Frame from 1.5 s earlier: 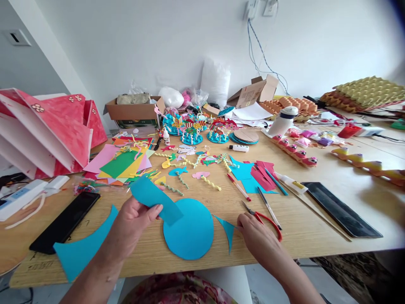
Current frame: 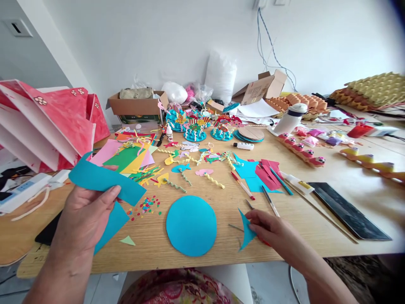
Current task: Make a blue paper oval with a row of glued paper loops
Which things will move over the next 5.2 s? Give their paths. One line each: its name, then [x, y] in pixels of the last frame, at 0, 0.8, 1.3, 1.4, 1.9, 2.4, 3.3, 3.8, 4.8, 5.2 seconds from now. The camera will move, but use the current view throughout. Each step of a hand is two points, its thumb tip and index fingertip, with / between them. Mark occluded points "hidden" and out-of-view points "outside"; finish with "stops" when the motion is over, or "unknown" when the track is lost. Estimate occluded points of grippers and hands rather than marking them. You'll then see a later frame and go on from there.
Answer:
long blue paper strip: [108, 180] [131, 184] [182, 197] [199, 206] [210, 219] [220, 226] [223, 221] [217, 216] stops
small triangular blue paper scrap: [247, 232] [231, 204] stops
left hand: [123, 183]/[115, 171] [145, 189]/[138, 172] [193, 217]/[190, 197] [210, 227]/[208, 204] [196, 201]/[194, 198] [185, 211]/[186, 204] [179, 212]/[179, 211] [179, 207]/[176, 208] [180, 201]/[175, 204] [179, 199]/[173, 192]
right hand: [250, 221]/[244, 218] [243, 273]/[239, 246] unknown

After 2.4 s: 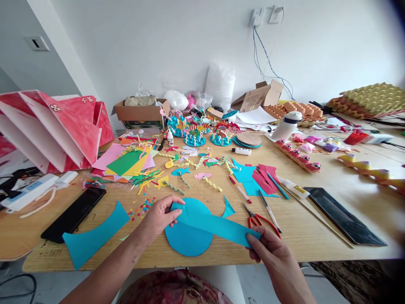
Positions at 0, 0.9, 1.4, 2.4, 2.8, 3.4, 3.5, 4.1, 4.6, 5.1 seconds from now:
long blue paper strip: [215, 225] [217, 220] [212, 215] [212, 212] [210, 214] [205, 213] [204, 214] [198, 207] [195, 209] [196, 211]
left hand: [183, 211]/[184, 204] [176, 210]/[177, 210] [177, 205]/[174, 207] [178, 201]/[174, 204] [177, 198]/[172, 192] [187, 208]/[191, 198] [187, 208]/[190, 198] [193, 201]/[195, 202] [190, 197]/[186, 205] [188, 198]/[184, 207]
right hand: [247, 232]/[248, 237] [252, 238]/[250, 227] [247, 227]/[247, 227] [245, 223]/[250, 229] [242, 225]/[244, 219] [202, 221]/[200, 210] [203, 218]/[201, 218] [201, 215]/[205, 221] [197, 215]/[202, 224] [199, 217]/[204, 225]

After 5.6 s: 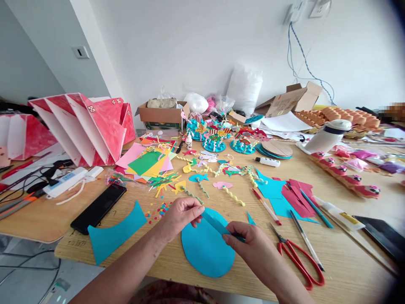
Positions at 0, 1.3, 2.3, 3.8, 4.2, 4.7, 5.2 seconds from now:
long blue paper strip: [223, 229] [241, 240] [228, 236] [225, 225] [214, 223] [223, 220] [224, 229]
left hand: [207, 210]/[204, 218] [188, 195]/[185, 203] [201, 227]/[197, 234] [218, 241]/[221, 225] [226, 216]/[218, 217] [227, 208]/[222, 212] [223, 203]/[218, 208]
right hand: [224, 236]/[229, 246] [233, 239]/[231, 244] [247, 243]/[245, 252] [245, 222]/[245, 229] [234, 217]/[233, 218] [224, 219]/[222, 229] [221, 222]/[220, 234]

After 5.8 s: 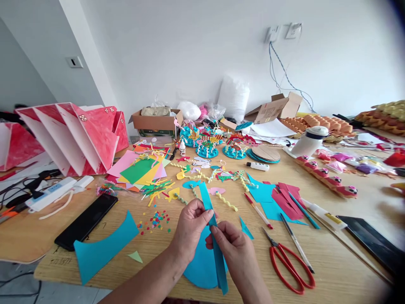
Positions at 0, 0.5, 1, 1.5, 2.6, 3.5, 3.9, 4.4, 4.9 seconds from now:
long blue paper strip: [215, 235] [214, 233] [212, 232] [213, 236] [214, 241] [214, 245] [213, 245] [214, 243] [216, 240]
left hand: [214, 210]/[210, 216] [214, 211]/[209, 217] [212, 209]/[206, 213] [216, 210]/[209, 213] [204, 201]/[200, 207] [203, 199]/[196, 205] [204, 199]/[198, 204] [204, 192]/[199, 191] [221, 214]/[213, 216]
right hand: [210, 225]/[212, 241] [210, 223]/[211, 239] [210, 223]/[210, 238] [211, 223]/[209, 238] [210, 230]/[208, 236] [207, 226]/[210, 237] [206, 223]/[209, 234] [210, 222]/[212, 234] [215, 223]/[214, 231]

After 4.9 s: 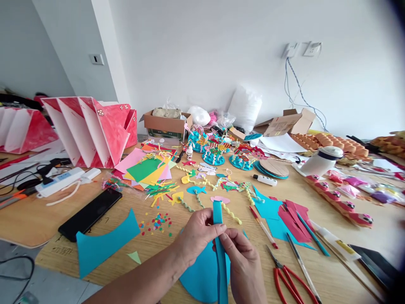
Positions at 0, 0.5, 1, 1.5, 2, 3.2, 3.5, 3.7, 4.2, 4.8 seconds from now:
long blue paper strip: [221, 252] [221, 254] [217, 258] [221, 262] [222, 266] [226, 272] [223, 265] [219, 265] [219, 270] [219, 264]
left hand: [228, 226]/[220, 226] [228, 226]/[222, 211] [227, 226]/[216, 229] [215, 221]/[214, 214] [217, 220]/[211, 218] [217, 212]/[212, 225] [210, 207]/[211, 218] [218, 222]/[207, 228] [218, 220]/[206, 227] [210, 204]/[207, 220]
right hand: [221, 234]/[219, 242] [223, 236]/[221, 248] [217, 237]/[216, 251] [216, 239]/[217, 255] [212, 236]/[215, 250] [216, 241]/[220, 259] [219, 238]/[221, 257] [216, 240]/[218, 257] [213, 236]/[217, 251] [214, 234]/[216, 248]

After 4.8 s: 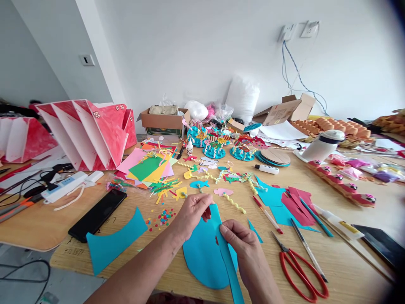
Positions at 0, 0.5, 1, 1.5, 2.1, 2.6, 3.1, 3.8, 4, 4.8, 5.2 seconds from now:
long blue paper strip: [226, 253] [220, 249] [216, 252] [208, 228] [198, 214] [216, 238] [218, 232] [216, 242] [215, 242] [224, 253] [227, 257]
left hand: [213, 196]/[212, 212] [221, 214]/[209, 220] [212, 198]/[205, 209] [205, 185]/[198, 195] [184, 171]/[181, 179] [203, 188]/[202, 200] [217, 207]/[214, 211] [217, 205]/[209, 211] [215, 201]/[206, 207] [219, 208]/[209, 210] [218, 208]/[207, 212]
right hand: [219, 225]/[223, 238] [215, 223]/[217, 235] [212, 227]/[214, 243] [214, 231]/[216, 247] [241, 251]/[238, 257] [212, 236]/[211, 256] [217, 234]/[215, 251] [214, 230]/[216, 248] [214, 233]/[215, 252] [214, 225]/[217, 236] [213, 225]/[216, 235]

